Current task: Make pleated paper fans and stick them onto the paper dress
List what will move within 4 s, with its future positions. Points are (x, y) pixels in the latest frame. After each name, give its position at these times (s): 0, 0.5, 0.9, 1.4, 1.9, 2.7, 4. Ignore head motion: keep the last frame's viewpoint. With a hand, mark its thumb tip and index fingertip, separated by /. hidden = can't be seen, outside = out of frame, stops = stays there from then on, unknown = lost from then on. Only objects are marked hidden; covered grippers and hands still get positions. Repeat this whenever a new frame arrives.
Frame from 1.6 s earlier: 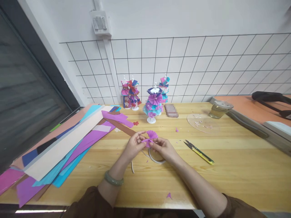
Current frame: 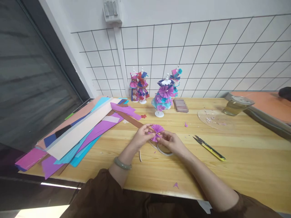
left hand: (157, 134)/(154, 125) (158, 136)/(156, 127) (158, 134)/(157, 132) stops
right hand: (157, 138)/(156, 137) (158, 135)/(156, 137) (157, 136)/(154, 135) (159, 133)/(156, 135) (158, 135)/(155, 134) (161, 132)/(156, 133) (160, 134)/(156, 132)

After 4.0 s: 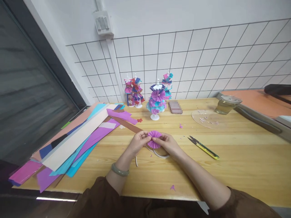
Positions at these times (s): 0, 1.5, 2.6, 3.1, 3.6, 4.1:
purple pleated paper fan: (154, 139) (157, 132) (161, 130) (161, 130) (168, 125) (179, 121)
blue and purple paper dress on white stand: (157, 101) (157, 101) (157, 101) (154, 101) (155, 106) (160, 106)
left hand: (152, 137)/(151, 134) (143, 129)/(143, 125) (161, 79)/(156, 78) (157, 80)/(155, 80) (159, 83)/(157, 81) (165, 84)/(164, 81)
right hand: (154, 137)/(151, 135) (157, 133)/(154, 134) (162, 130)/(160, 132) (163, 130)/(158, 131) (171, 125)/(166, 126) (179, 122)/(177, 123)

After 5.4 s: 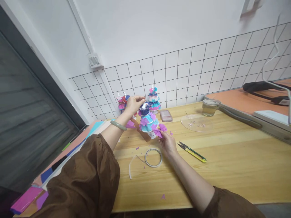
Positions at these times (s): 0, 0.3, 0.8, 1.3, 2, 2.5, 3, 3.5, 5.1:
purple pleated paper fan: (160, 130) (159, 130) (152, 132) (149, 118) (147, 116) (147, 115) stops
left hand: (147, 100)/(146, 98) (147, 101)/(147, 99) (147, 102)/(147, 100) (146, 102)/(146, 100) (146, 102)/(146, 100) (146, 102)/(146, 100) (145, 109)/(135, 97) (147, 115)/(137, 99) (146, 113)/(149, 102)
right hand: (160, 131)/(160, 132) (160, 131)/(160, 132) (153, 133)/(152, 131) (151, 118)/(150, 116) (149, 115)/(149, 113) stops

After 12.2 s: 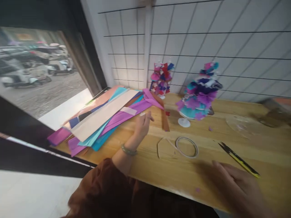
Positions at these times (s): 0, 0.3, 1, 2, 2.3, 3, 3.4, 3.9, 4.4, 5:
blue and purple paper dress on white stand: (198, 100) (198, 100) (198, 100) (198, 100) (197, 101) (206, 97) (204, 96) stops
thin white tape roll: (187, 147) (187, 147) (190, 147) (195, 147) stops

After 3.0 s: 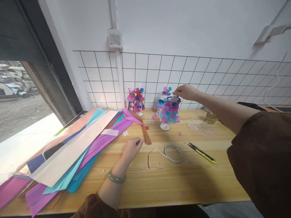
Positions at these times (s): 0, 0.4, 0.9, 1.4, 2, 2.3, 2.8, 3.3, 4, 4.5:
thin white tape roll: (173, 153) (173, 153) (173, 153) (173, 153) (173, 153) (173, 153) (173, 153) (174, 152) (170, 148) (174, 145)
left hand: (143, 140)/(141, 148) (143, 140)/(141, 148) (143, 140)/(141, 148) (143, 141)/(139, 148) (143, 140)/(139, 148) (143, 141)/(139, 148) (144, 140)/(141, 148) (148, 142)/(145, 149) (153, 152)/(153, 154) (154, 148)/(151, 140)
right hand: (173, 94)/(177, 98) (172, 93)/(175, 97) (172, 93)/(174, 96) (173, 94)/(172, 96) (170, 92)/(173, 97) (171, 93)/(172, 97) (190, 109)/(184, 105) (176, 158)/(177, 157) (170, 154)/(172, 156) (171, 149)/(173, 153)

